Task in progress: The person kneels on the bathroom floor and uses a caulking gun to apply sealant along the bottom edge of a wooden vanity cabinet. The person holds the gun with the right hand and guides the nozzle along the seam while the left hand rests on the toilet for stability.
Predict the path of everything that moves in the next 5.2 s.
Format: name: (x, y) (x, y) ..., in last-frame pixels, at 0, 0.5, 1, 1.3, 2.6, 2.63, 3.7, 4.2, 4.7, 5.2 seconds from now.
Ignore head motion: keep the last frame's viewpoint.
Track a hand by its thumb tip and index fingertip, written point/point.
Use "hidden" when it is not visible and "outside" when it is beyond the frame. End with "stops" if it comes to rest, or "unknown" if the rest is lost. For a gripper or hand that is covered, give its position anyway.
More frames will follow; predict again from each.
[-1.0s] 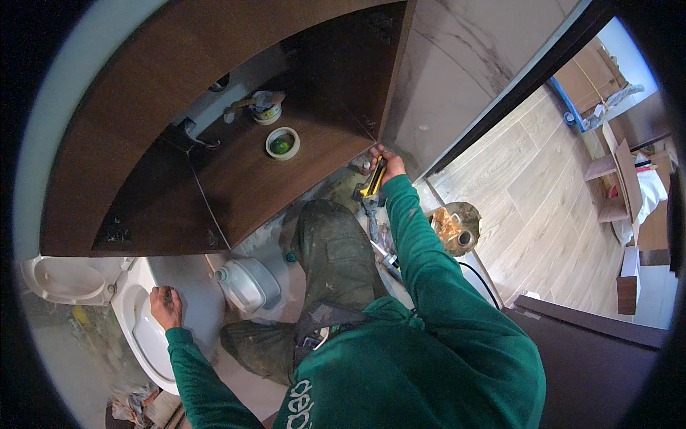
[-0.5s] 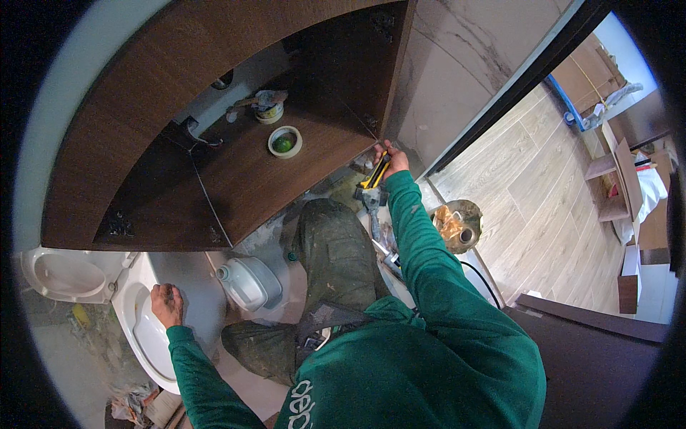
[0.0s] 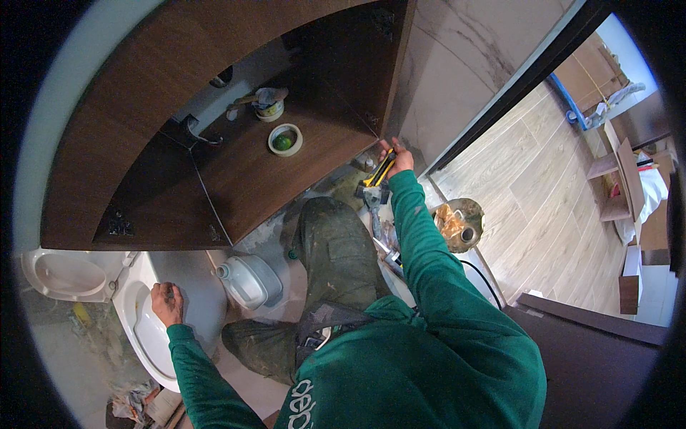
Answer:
yellow and black utility knife: (382, 169) (384, 172) (388, 175) (386, 176) (368, 190) (368, 190) (344, 210) (359, 189) (326, 207) (343, 206)
right hand: (397, 143)/(393, 137) (396, 146)/(392, 140) (387, 145)/(382, 142) (385, 145)/(381, 143) (362, 160)/(357, 158) (361, 161)/(356, 159) (334, 180)/(328, 179) (368, 160)/(360, 158) (339, 180)/(334, 179) (345, 178)/(340, 173)

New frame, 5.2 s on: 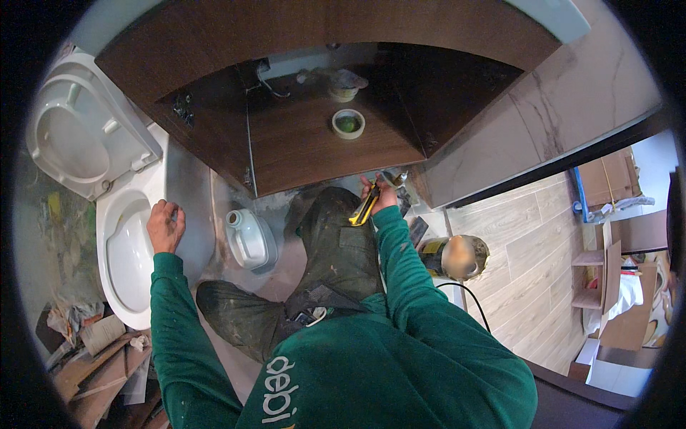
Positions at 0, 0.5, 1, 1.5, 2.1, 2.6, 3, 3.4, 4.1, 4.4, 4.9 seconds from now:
yellow and black utility knife: (366, 205) (366, 206) (358, 208) (354, 211) (339, 212) (322, 219) (368, 252) (346, 266) (333, 272) (349, 260) (388, 234)
right hand: (379, 181)/(375, 174) (370, 178)/(369, 174) (363, 178)/(360, 176) (356, 182)/(352, 179) (341, 182)/(337, 180) (319, 189)/(312, 187) (359, 208)/(343, 201) (351, 216)/(324, 209) (330, 248)/(315, 233) (341, 236)/(325, 227) (387, 205)/(366, 204)

